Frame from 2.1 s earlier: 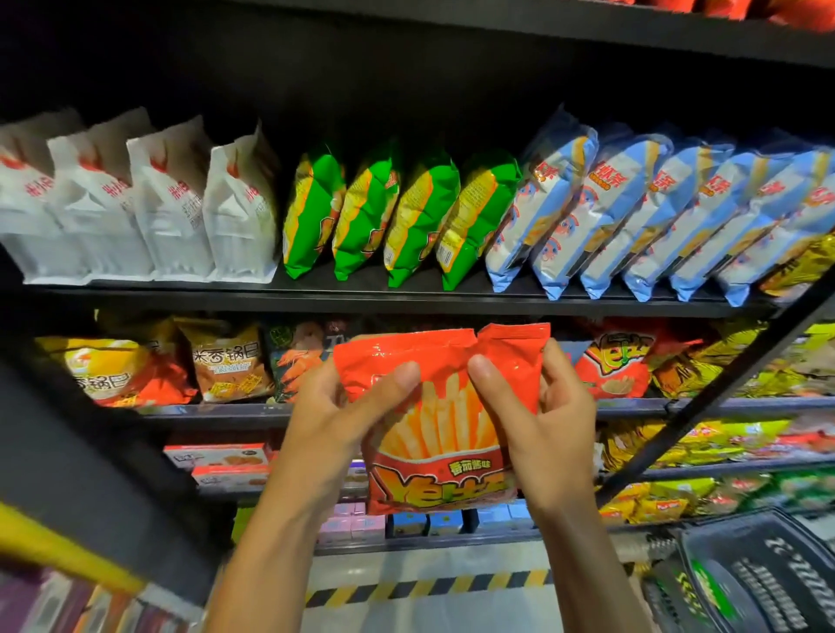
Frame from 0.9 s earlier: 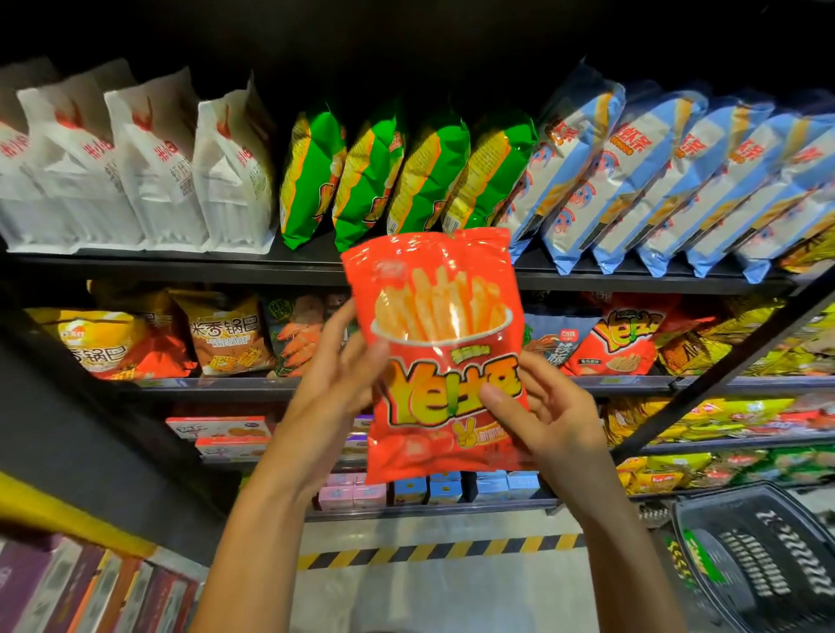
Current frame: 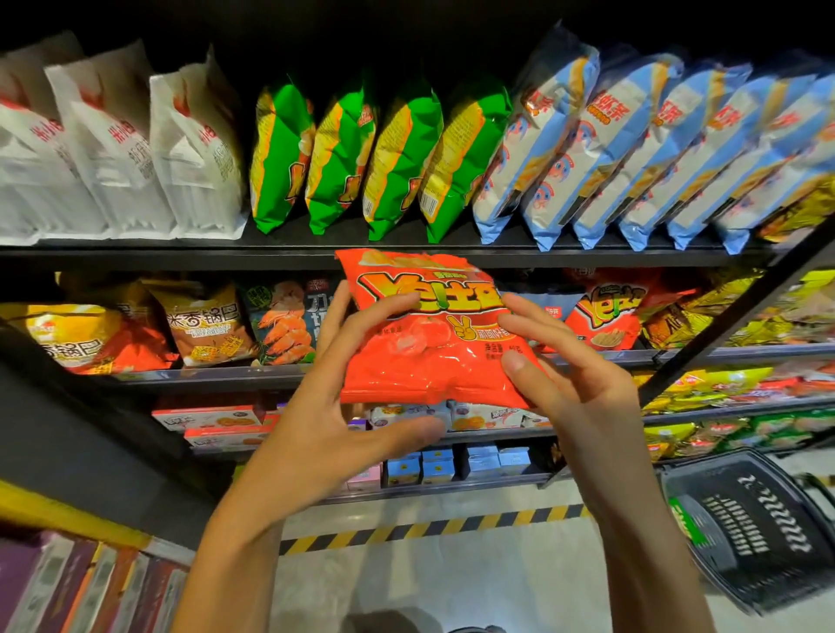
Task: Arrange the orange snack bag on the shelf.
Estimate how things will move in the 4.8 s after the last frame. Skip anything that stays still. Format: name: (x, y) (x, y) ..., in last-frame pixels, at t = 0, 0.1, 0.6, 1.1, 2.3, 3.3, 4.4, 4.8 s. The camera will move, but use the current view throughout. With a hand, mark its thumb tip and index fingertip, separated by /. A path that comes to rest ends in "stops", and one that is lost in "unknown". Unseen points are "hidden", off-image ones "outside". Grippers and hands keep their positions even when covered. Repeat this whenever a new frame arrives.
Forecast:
orange snack bag: (437, 333) (436, 332) (443, 339) (441, 342) (579, 362) outside outside (753, 540)
left hand: (452, 432)/(424, 304) (451, 434)/(423, 311) (414, 382)/(414, 313) (441, 388)/(421, 320) (530, 420)/(513, 324) outside (833, 456)/(828, 453) (717, 481)/(728, 462)
right hand: (510, 365)/(500, 326) (515, 359)/(502, 320) (468, 388)/(492, 317) (472, 357)/(492, 333) (623, 427)/(661, 369) outside outside (770, 552)/(759, 554)

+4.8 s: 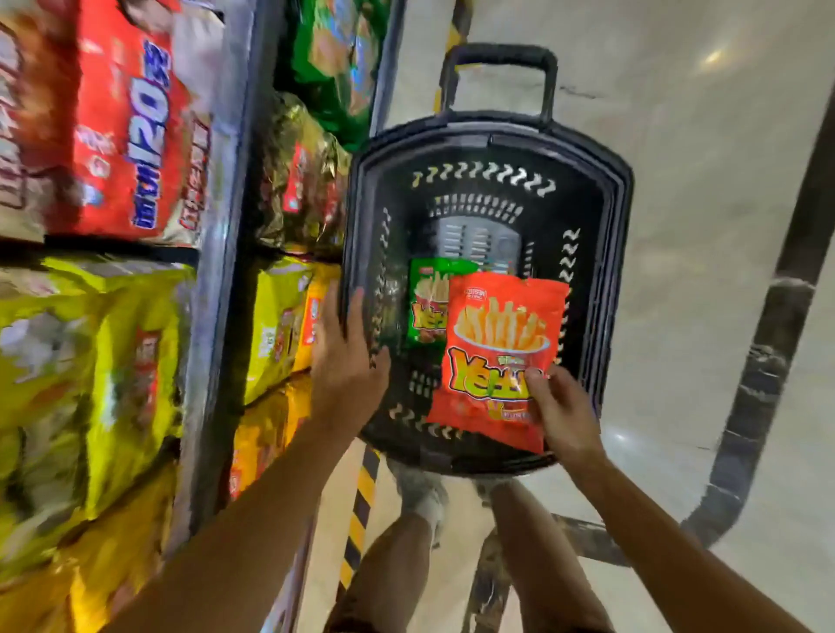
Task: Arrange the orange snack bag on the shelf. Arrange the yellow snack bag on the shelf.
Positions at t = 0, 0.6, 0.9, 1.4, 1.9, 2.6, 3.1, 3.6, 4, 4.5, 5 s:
orange snack bag: (500, 359) (479, 316) (482, 313) (481, 329) stops
left hand: (383, 346)/(354, 289) (373, 314)/(338, 277) (370, 317)/(342, 268) (371, 352)/(362, 283) outside/(418, 383) unknown
right hand: (528, 370)/(521, 372) (498, 322)/(495, 327) (497, 322)/(502, 325) (494, 343)/(507, 316) outside unknown

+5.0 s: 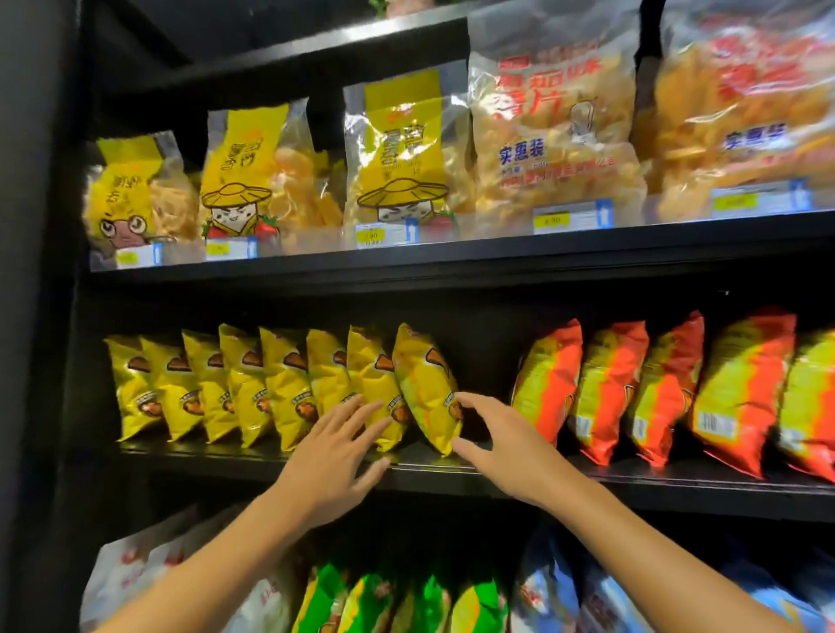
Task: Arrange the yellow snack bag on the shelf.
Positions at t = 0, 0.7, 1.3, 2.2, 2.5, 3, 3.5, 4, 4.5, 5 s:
yellow snack bag: (428, 389) (430, 381) (383, 426) outside outside outside outside outside outside outside
left hand: (393, 456)/(391, 415) (371, 464)/(381, 440) (405, 470)/(396, 422) outside outside outside outside outside outside outside
right hand: (451, 438)/(455, 386) (427, 402)/(449, 375) (390, 516)/(426, 424) outside outside outside outside outside outside outside

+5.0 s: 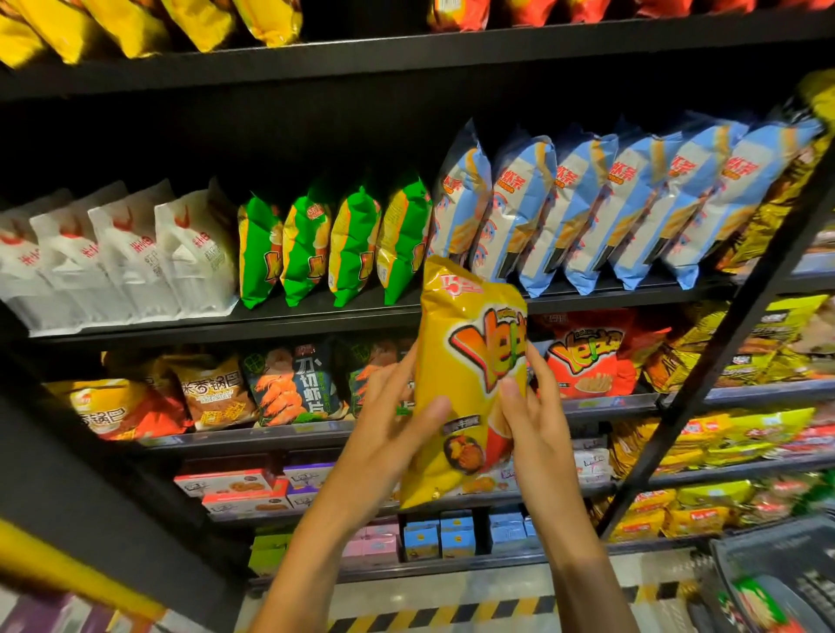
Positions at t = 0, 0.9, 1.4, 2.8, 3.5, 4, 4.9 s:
yellow snack bag: (467, 378) (450, 363) (467, 383) (396, 201) outside outside outside
left hand: (446, 387)/(434, 340) (420, 385)/(393, 319) (464, 425)/(449, 348) (342, 229)/(375, 185) outside outside outside
right hand: (507, 383)/(524, 336) (504, 407)/(505, 347) (568, 388)/(530, 355) (499, 196)/(471, 167) outside outside outside

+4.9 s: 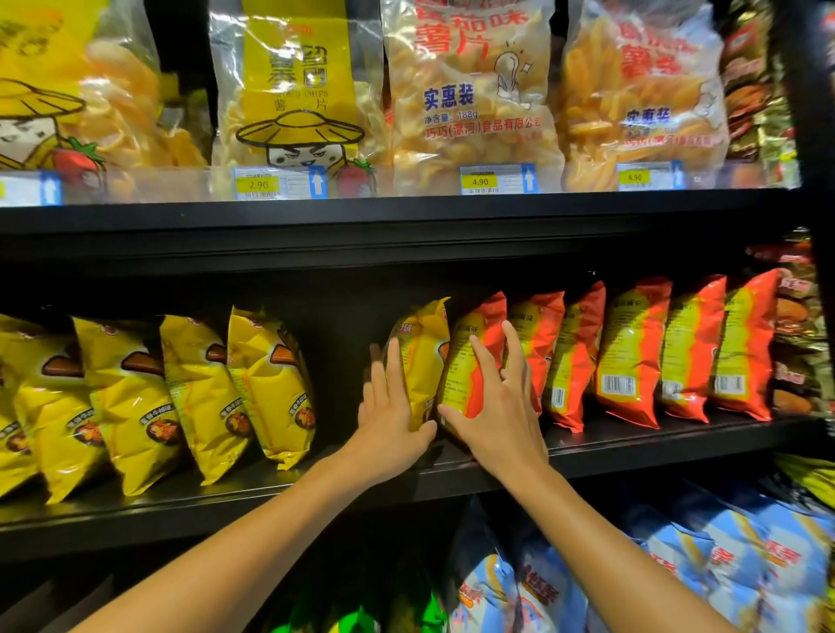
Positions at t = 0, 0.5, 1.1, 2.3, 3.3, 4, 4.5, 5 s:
yellow snack bag: (271, 388) (271, 388) (263, 366) outside hidden hidden hidden outside
left hand: (437, 417)/(393, 335) (222, 468)/(235, 413) (151, 552)/(162, 498) outside outside outside outside outside
right hand: (439, 403)/(476, 333) (294, 425)/(302, 346) (261, 425)/(292, 339) outside outside outside outside outside

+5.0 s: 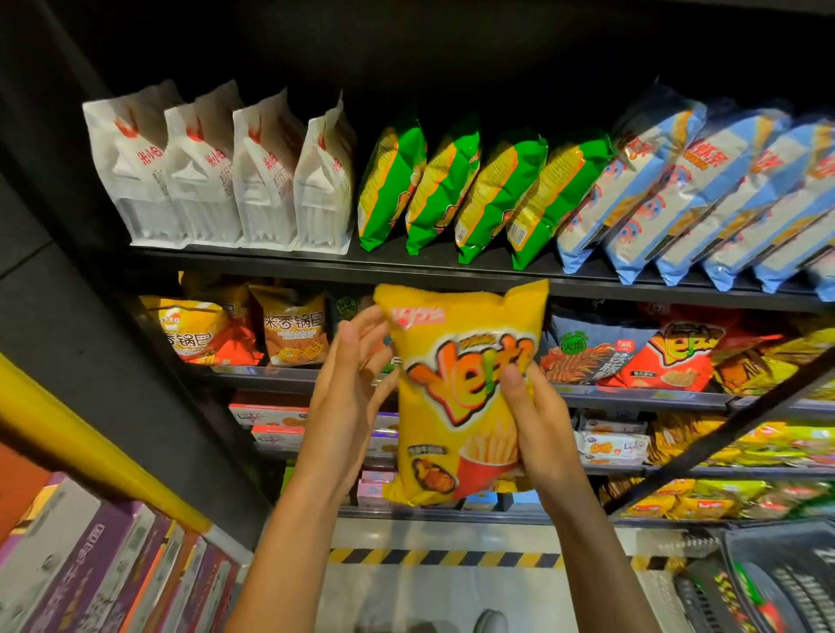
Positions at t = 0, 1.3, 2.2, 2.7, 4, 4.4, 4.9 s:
yellow snack bag: (459, 392) (414, 366) (426, 382) (417, 416) (415, 414) (409, 335) (448, 167)
left hand: (354, 322)/(387, 314) (374, 376)/(393, 362) (383, 407)/(364, 340) (362, 416)/(387, 377) (365, 401)/(400, 379) (389, 385)/(404, 330) (394, 235)/(422, 169)
right hand: (506, 362)/(494, 345) (517, 364)/(452, 344) (473, 395)/(494, 334) (444, 423)/(445, 387) (470, 390)/(447, 377) (472, 356)/(466, 313) (505, 291)/(518, 176)

